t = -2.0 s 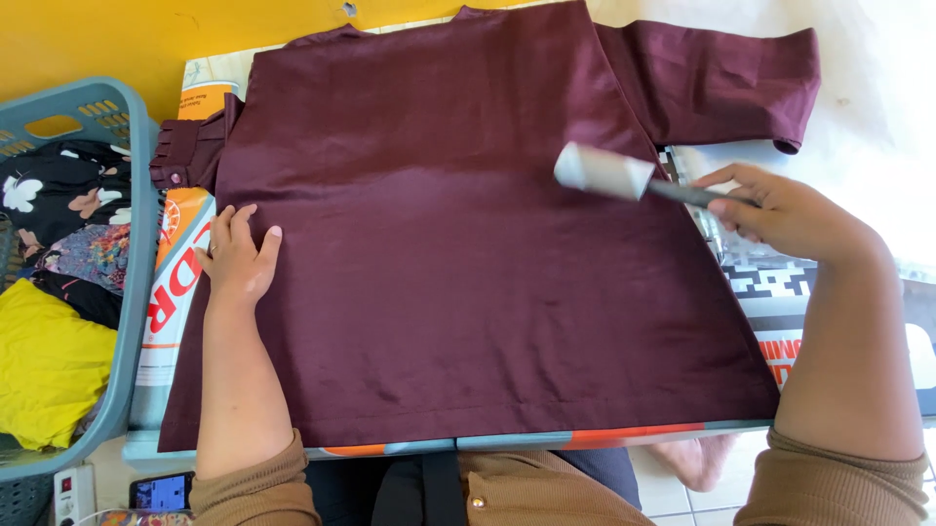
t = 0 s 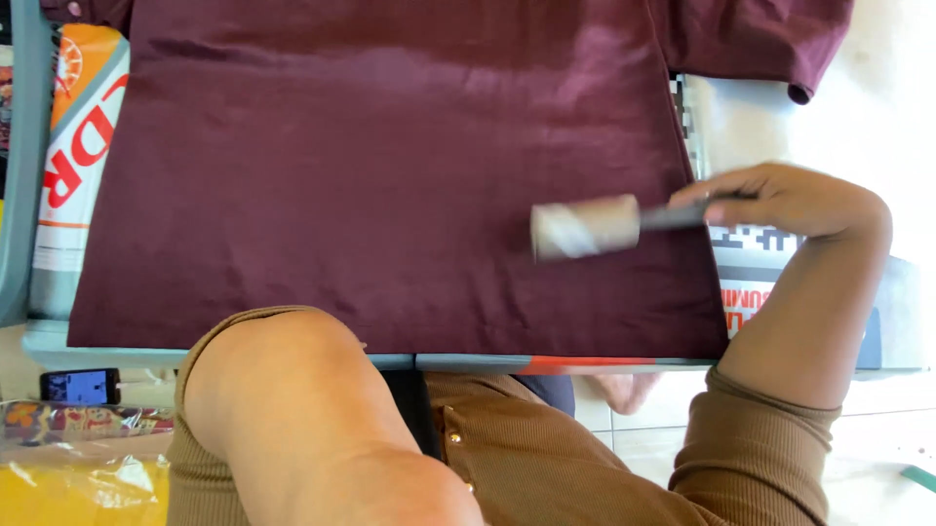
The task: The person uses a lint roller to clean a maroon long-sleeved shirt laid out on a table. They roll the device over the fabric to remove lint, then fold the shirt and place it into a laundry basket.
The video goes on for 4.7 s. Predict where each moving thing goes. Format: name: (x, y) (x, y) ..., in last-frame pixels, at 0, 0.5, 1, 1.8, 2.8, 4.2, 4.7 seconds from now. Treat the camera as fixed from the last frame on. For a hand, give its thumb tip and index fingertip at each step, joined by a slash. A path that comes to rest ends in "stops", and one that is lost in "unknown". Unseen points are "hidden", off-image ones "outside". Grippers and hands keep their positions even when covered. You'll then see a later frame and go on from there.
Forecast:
lint roller with dark gray handle: (622, 222) (640, 307) (635, 335) (675, 260) (636, 335) outside outside
maroon long-sleeved shirt: (402, 131) (402, 131) (402, 131) (402, 131) (402, 131) (459, 107) (324, 147)
right hand: (706, 213)/(675, 204) (714, 284)/(688, 273) (713, 304)/(691, 284) (739, 294)/(724, 273) (707, 307)/(681, 294) (531, 65)/(588, 6) (343, 59)/(339, 8)

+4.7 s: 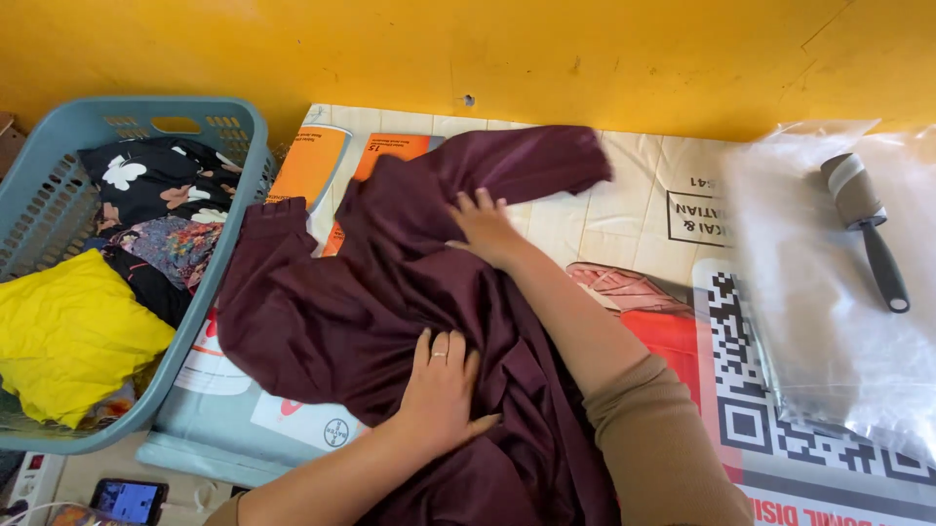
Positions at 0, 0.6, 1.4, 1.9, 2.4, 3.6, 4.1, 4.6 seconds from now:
maroon long-sleeved shirt: (431, 314) (448, 306) (506, 264) (513, 247) (549, 263) (581, 226) (574, 240) (589, 327)
left hand: (493, 414)/(465, 351) (445, 270)/(404, 230) (472, 292)/(477, 263) (412, 263)/(378, 215) (385, 255)/(348, 268) (465, 215)/(449, 157) (427, 323)/(421, 273) (440, 430)/(422, 350)
right hand: (451, 243)/(453, 208) (568, 372)/(549, 302) (688, 235)/(733, 174) (721, 247)/(691, 216) (932, 254)/outside (656, 235)/(655, 209) (832, 369)/(793, 334) outside

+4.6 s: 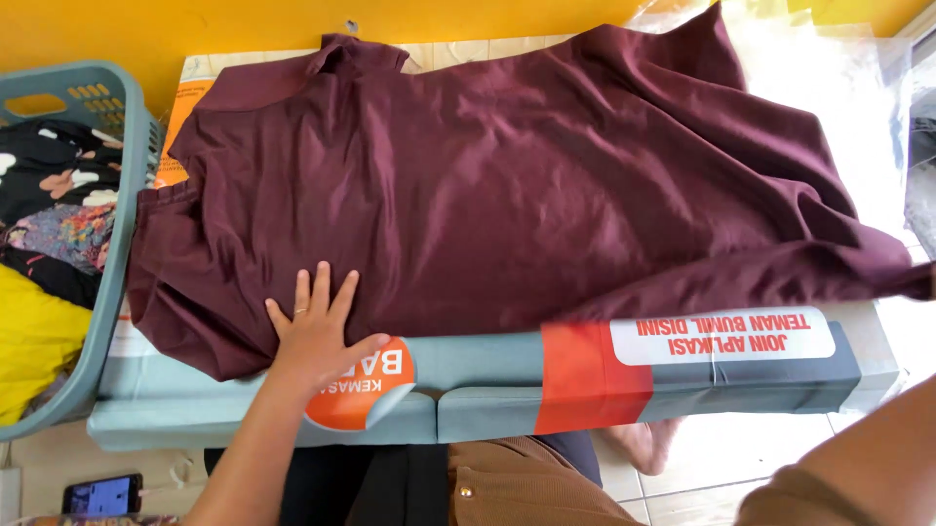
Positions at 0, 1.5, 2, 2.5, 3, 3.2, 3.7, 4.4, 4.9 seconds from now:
maroon long-sleeved shirt: (490, 205) (474, 217) (458, 216) (464, 199) (458, 193) (471, 200) (467, 200) (482, 189) (472, 199)
left hand: (385, 338)/(354, 274) (210, 352)/(211, 342) outside (51, 97)/(15, 69) (160, 273)/(151, 277) (171, 282)/(159, 284) (91, 310)/(100, 321) (88, 308)/(61, 311) (163, 323)/(115, 305)
right hand: (857, 240)/(856, 194) (582, 341)/(555, 333) (655, 331)/(648, 322) (626, 192)/(633, 189) (596, 221)/(606, 208) (594, 216)/(607, 213) (570, 198)/(595, 202) (572, 199)/(581, 177) (701, 288)/(676, 267)

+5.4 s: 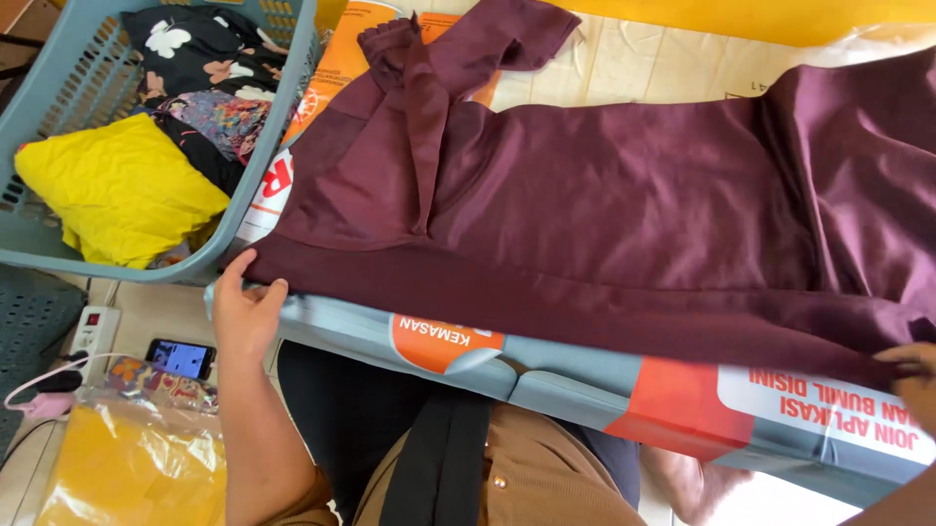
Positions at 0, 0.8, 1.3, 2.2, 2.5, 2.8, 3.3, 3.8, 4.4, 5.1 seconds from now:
maroon long-sleeved shirt: (614, 219) (609, 232) (599, 221) (571, 232) (575, 223) (570, 214) (545, 217) (594, 229) (599, 232) (603, 230)
left hand: (278, 278)/(252, 251) (323, 216)/(301, 206) (287, 211)/(275, 201) (262, 270)/(244, 257) (336, 244)/(322, 216) (327, 235)/(315, 214) (327, 235)/(274, 199) (332, 241)/(293, 204) (304, 266)/(326, 243) (329, 292)/(340, 268)
right hand: (866, 386)/(861, 352) (782, 306)/(787, 297) (759, 267)/(779, 225) (628, 277)/(623, 238) (428, 45)/(459, 19) (386, 75)/(426, 66) (582, 120)/(561, 131) (624, 170)/(586, 196) (658, 210)/(619, 192) (669, 278)/(648, 228)

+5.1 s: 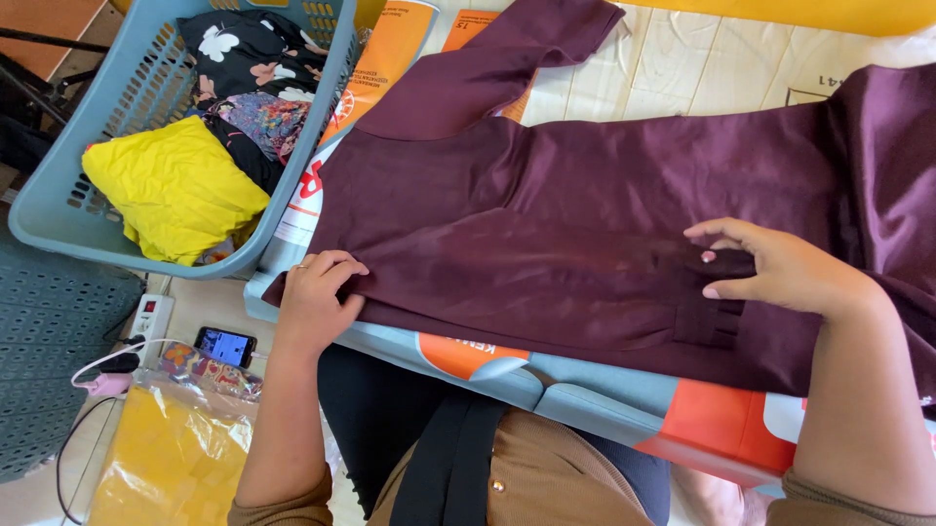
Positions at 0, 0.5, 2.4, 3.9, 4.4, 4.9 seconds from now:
maroon long-sleeved shirt: (636, 241) (641, 241) (656, 251) (655, 262) (623, 258) (623, 265)
left hand: (355, 294)/(367, 272) (452, 317)/(446, 257) (422, 254)/(399, 208) (468, 322)/(473, 288) (469, 329)/(455, 269) (378, 206)/(366, 164)
right hand: (707, 295)/(686, 239) (707, 303)/(705, 264) outside outside (719, 372)/(739, 300) (770, 233)/(779, 182)

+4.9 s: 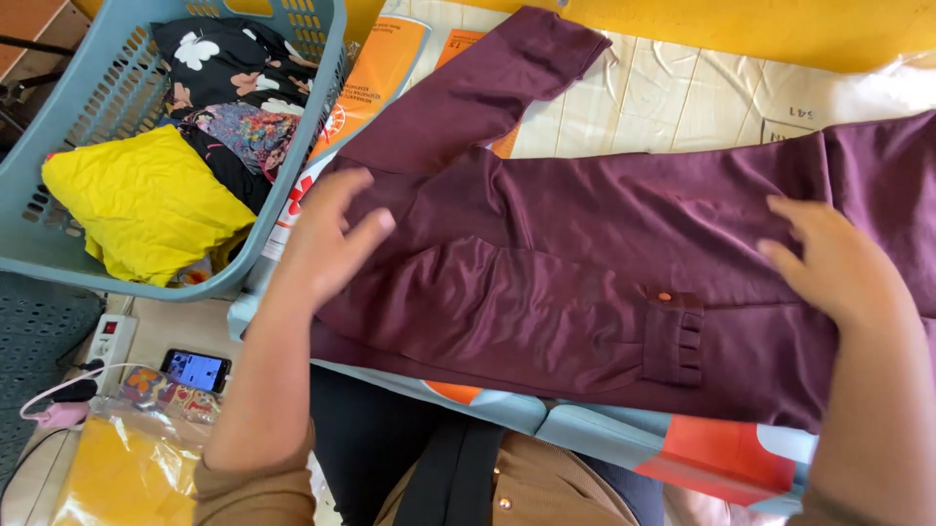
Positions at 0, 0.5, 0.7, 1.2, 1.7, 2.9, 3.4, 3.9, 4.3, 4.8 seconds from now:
maroon long-sleeved shirt: (622, 278) (611, 263) (613, 267) (609, 301) (601, 300) (592, 296) (634, 288) (632, 295) (628, 298) (626, 304)
left hand: (386, 218)/(372, 175) (350, 164)/(332, 142) (347, 167)/(339, 149) (288, 266)/(305, 271) (358, 245)/(334, 209) (317, 216)/(314, 204) (297, 207)/(313, 204) (378, 234)/(362, 237) (383, 236)/(384, 231) (473, 274)/(464, 236)
right hand: (763, 247)/(769, 200) (703, 151)/(706, 140) (710, 155)/(714, 147) (771, 293)/(767, 271) (692, 310)/(704, 286) (482, 201)/(480, 195) (596, 335)/(635, 341) (699, 264)/(723, 238) (676, 262)/(675, 232) (671, 290)/(659, 264)

